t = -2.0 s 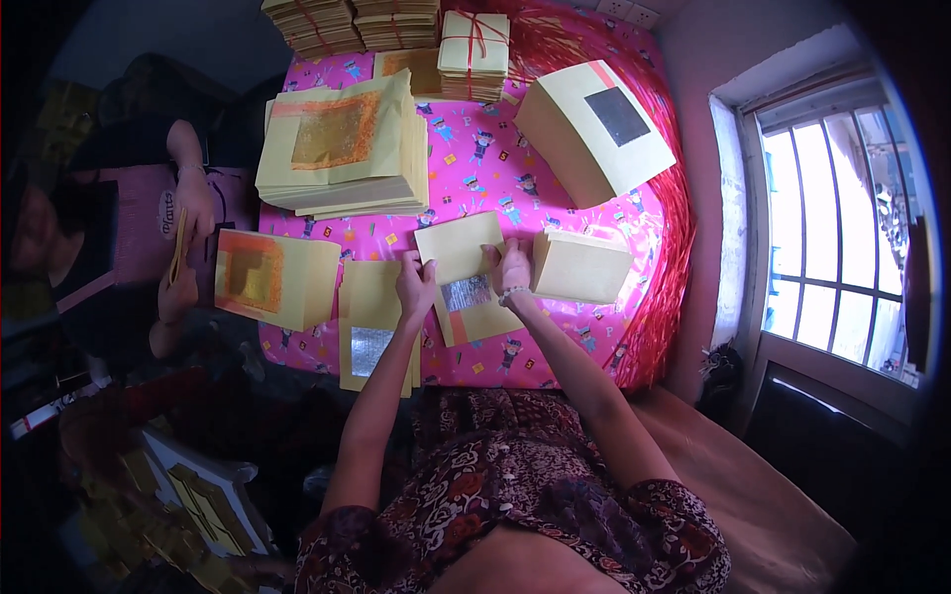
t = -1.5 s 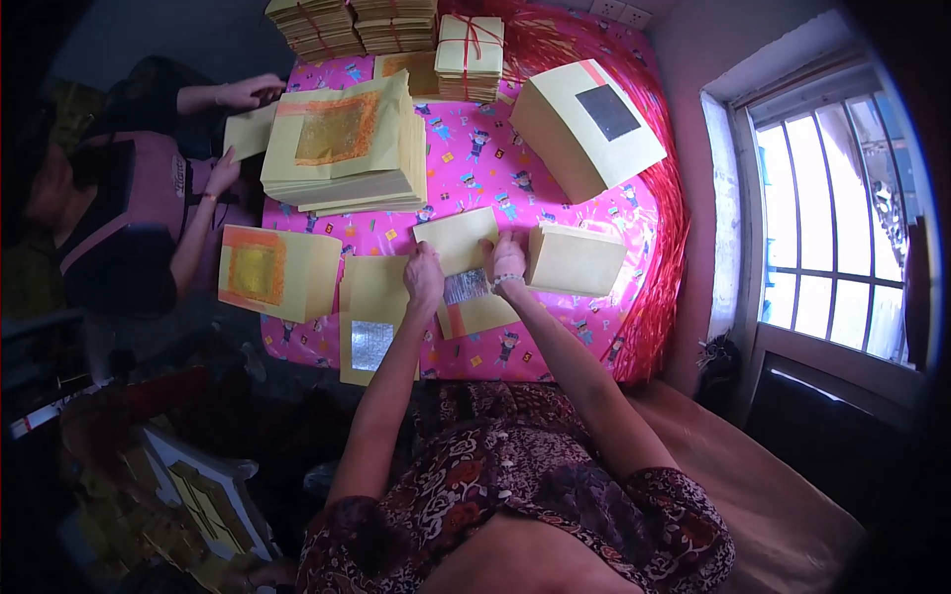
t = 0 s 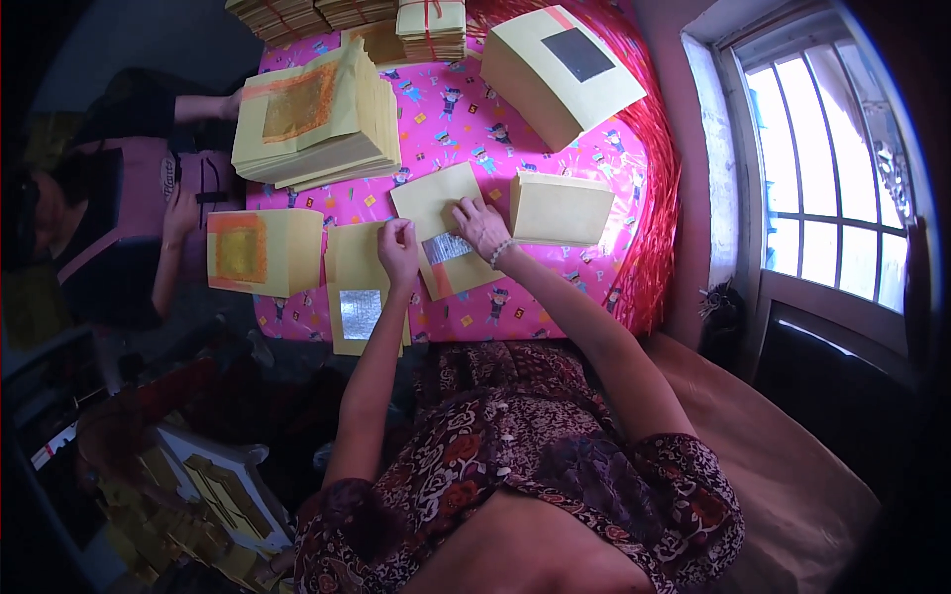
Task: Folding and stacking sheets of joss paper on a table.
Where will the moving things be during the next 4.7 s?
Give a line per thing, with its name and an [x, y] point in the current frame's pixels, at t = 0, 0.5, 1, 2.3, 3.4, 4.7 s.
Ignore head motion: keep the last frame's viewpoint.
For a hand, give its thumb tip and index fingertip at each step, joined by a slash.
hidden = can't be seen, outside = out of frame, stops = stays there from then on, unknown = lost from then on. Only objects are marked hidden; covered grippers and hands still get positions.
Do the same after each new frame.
yellow joss paper bunch with silver foil: [437, 200] [425, 201] [543, 216] [546, 207] [559, 203] [559, 203]
left hand: [410, 223]/[406, 225] [394, 226]/[393, 223] [492, 227]/[488, 212] [510, 223]/[490, 213] [448, 296]/[439, 275] [441, 291]/[438, 284]
right hand: [455, 230]/[457, 214] [447, 228]/[446, 216] [573, 226]/[585, 211] [570, 218]/[586, 202] [490, 277]/[486, 265] [487, 274]/[492, 266]

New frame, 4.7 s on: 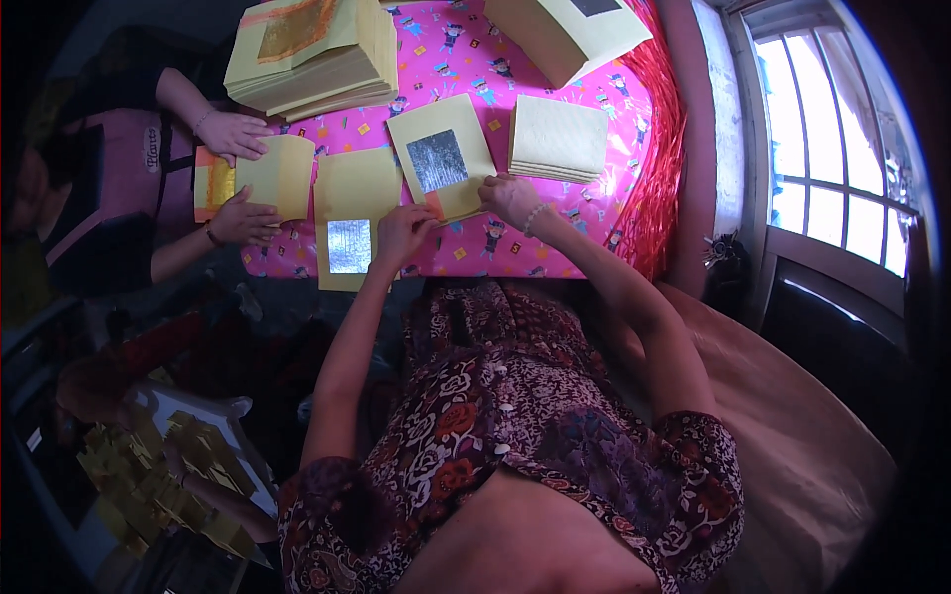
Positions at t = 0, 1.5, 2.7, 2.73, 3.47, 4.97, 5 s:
yellow joss paper bunch with silver foil: [441, 160] [432, 127] [435, 123] [435, 123] [435, 125] [464, 118] [481, 116]
left hand: [434, 224]/[431, 217] [413, 148]/[402, 148] [434, 147]/[418, 137] [434, 148]/[418, 137] [434, 156]/[414, 145] [424, 144]/[419, 130] [435, 142]/[431, 126]
right hand: [483, 208]/[488, 201] [461, 132]/[480, 124] [464, 128]/[484, 116] [464, 127]/[483, 114] [449, 154]/[458, 147] [521, 133]/[530, 117] [534, 134]/[541, 119]

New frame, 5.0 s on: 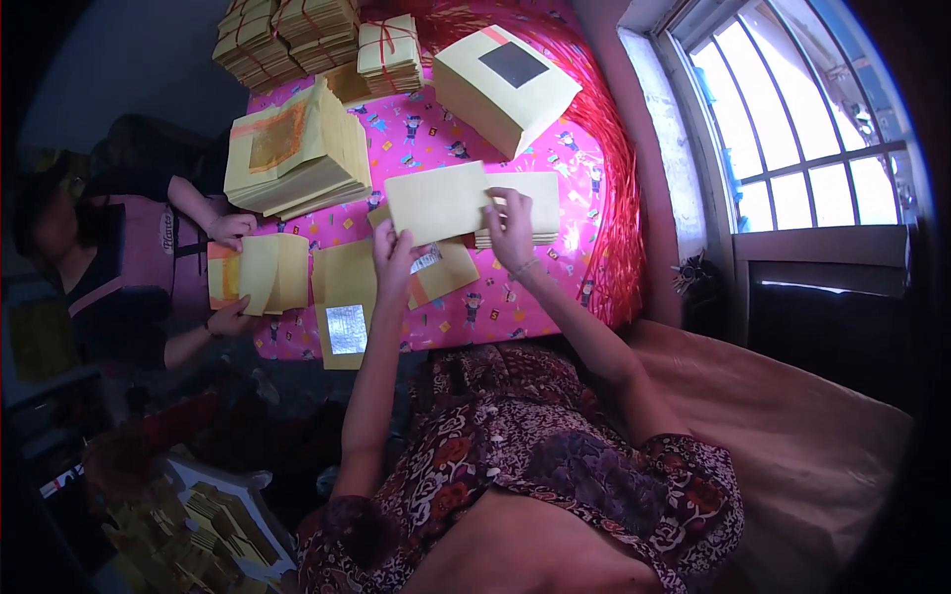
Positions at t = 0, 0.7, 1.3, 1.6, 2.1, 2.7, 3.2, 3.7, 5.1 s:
yellow joss paper bunch with silver foil: [438, 202] [511, 210] [515, 200] stops
yellow joss paper bunch with silver foil: [432, 267] [432, 267] [432, 267] [432, 267] [432, 267] [408, 247] [408, 248] [408, 248] [405, 241]
left hand: [405, 231]/[400, 216] [480, 225]/[470, 218] [460, 220]/[451, 210] [428, 288]/[418, 270] [423, 307]/[416, 289] [420, 305]/[418, 296] [420, 303]/[417, 296] [420, 302]/[417, 297] [415, 298]/[408, 282]
right hand: [489, 209]/[493, 194] [544, 219]/[551, 208] [561, 202]/[567, 196] [481, 271]/[479, 259] [464, 284]/[459, 274] [460, 282]/[462, 278] [461, 284]/[463, 277] [461, 284]/[463, 278] [444, 277]/[444, 270]

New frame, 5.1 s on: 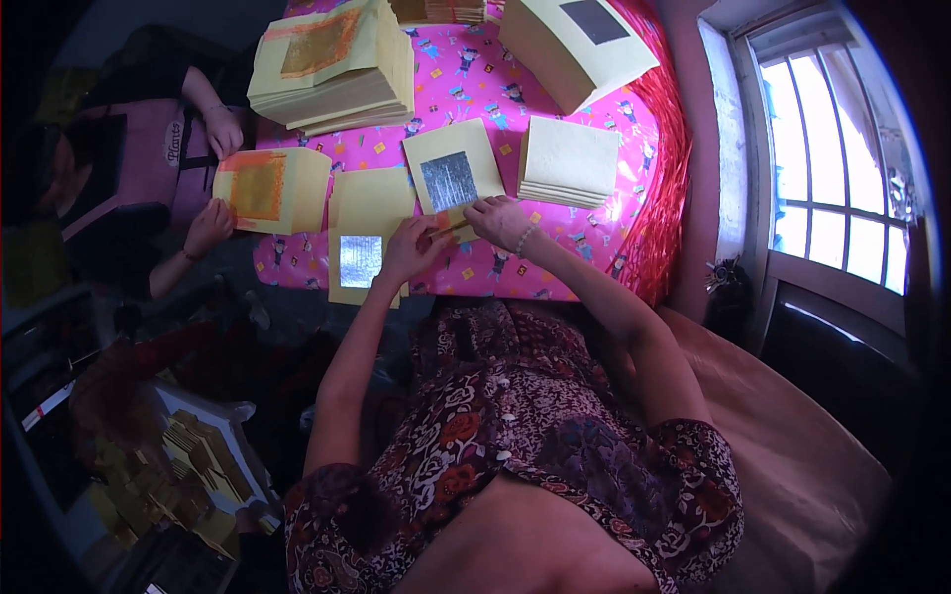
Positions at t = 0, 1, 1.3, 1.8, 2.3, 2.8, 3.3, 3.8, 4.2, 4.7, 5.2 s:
yellow joss paper bunch with silver foil: [452, 178] [448, 156] [446, 157] [448, 157] [446, 155] [449, 152] [446, 155] [446, 153] [441, 152] [466, 155] [562, 155]
left hand: [440, 241]/[435, 223] [428, 175]/[414, 182] [426, 175]/[413, 182] [425, 173]/[407, 170] [447, 181]/[428, 171] [448, 181]/[427, 170] [438, 197]/[427, 195] [430, 180]/[416, 185] [407, 179]/[394, 182] [433, 181]/[433, 166] [527, 161]/[519, 147]
right hand: [475, 224]/[475, 217] [477, 157]/[494, 155] [477, 158]/[494, 154] [476, 160]/[494, 153] [475, 159]/[491, 152] [465, 178]/[474, 168] [462, 182]/[470, 175] [462, 185]/[461, 173] [450, 183]/[450, 177] [504, 158]/[522, 136] [591, 167]/[611, 154]

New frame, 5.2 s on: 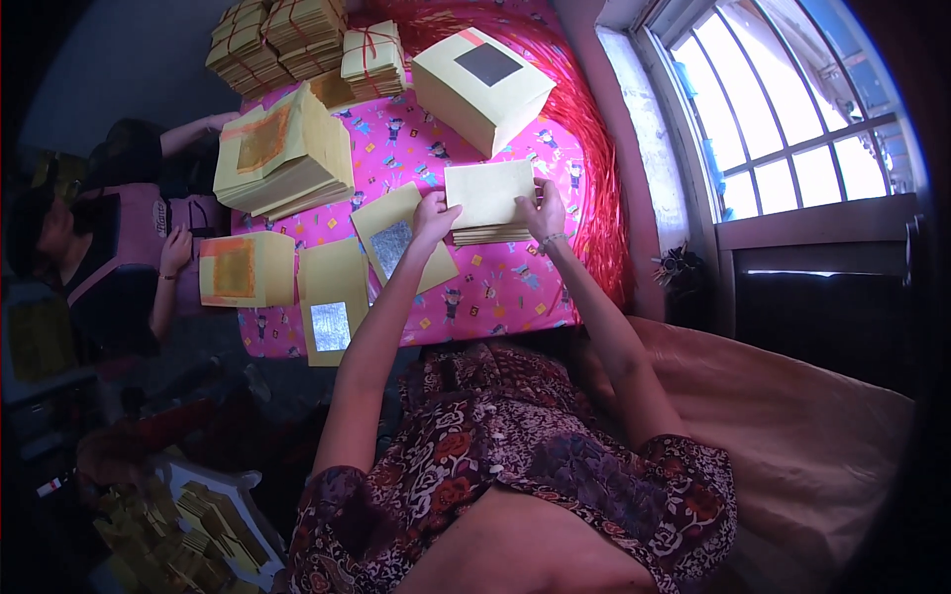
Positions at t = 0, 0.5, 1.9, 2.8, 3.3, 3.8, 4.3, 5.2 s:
yellow joss paper bunch with silver foil: [394, 247] [394, 247] [395, 245] [396, 245] [396, 245] [395, 244] [392, 237] [388, 217]
left hand: [460, 207]/[453, 196] [462, 218]/[451, 205] [408, 304]/[401, 289] [401, 299]/[400, 292] [401, 297]/[400, 292] [401, 297]/[398, 290] [379, 262]/[374, 260] [372, 235]/[365, 245]
right hand: [519, 197]/[537, 181] [517, 214]/[532, 197] [447, 278]/[449, 274] [442, 274]/[448, 271] [442, 274]/[448, 271] [440, 269]/[445, 265] [427, 255]/[436, 227] [419, 212]/[434, 213]

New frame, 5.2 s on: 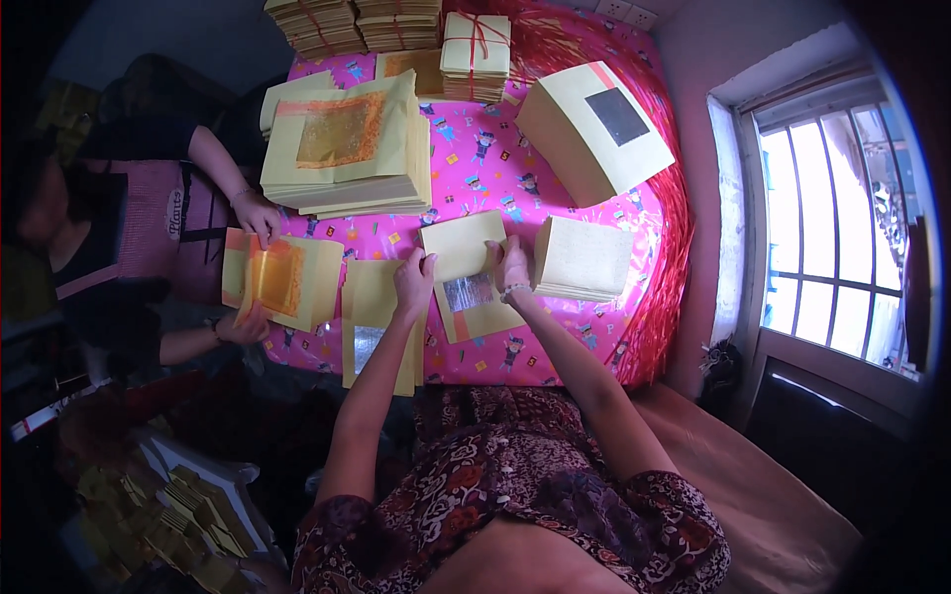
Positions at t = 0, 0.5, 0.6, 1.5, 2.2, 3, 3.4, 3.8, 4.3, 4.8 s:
yellow joss paper bunch with silver foil: [465, 247] [463, 246] [464, 245] [464, 242] [463, 244] [483, 274] [579, 244] [573, 252] [571, 257] [586, 252]
left hand: [435, 255]/[424, 263] [434, 255]/[424, 261] [434, 254]/[424, 255] [459, 270]/[447, 266] [432, 265]/[419, 268] [433, 293]/[432, 286] [537, 246]/[532, 243] [533, 255]/[523, 254] [534, 259]/[518, 249] [504, 278]/[490, 263]
right hand: [491, 241]/[505, 245] [487, 243]/[504, 241] [488, 241]/[506, 240] [471, 268]/[480, 261] [479, 271]/[478, 261] [532, 282]/[538, 262] [606, 258]/[618, 247] [597, 264]/[608, 252] [599, 267]/[613, 254] [612, 274]/[619, 269]

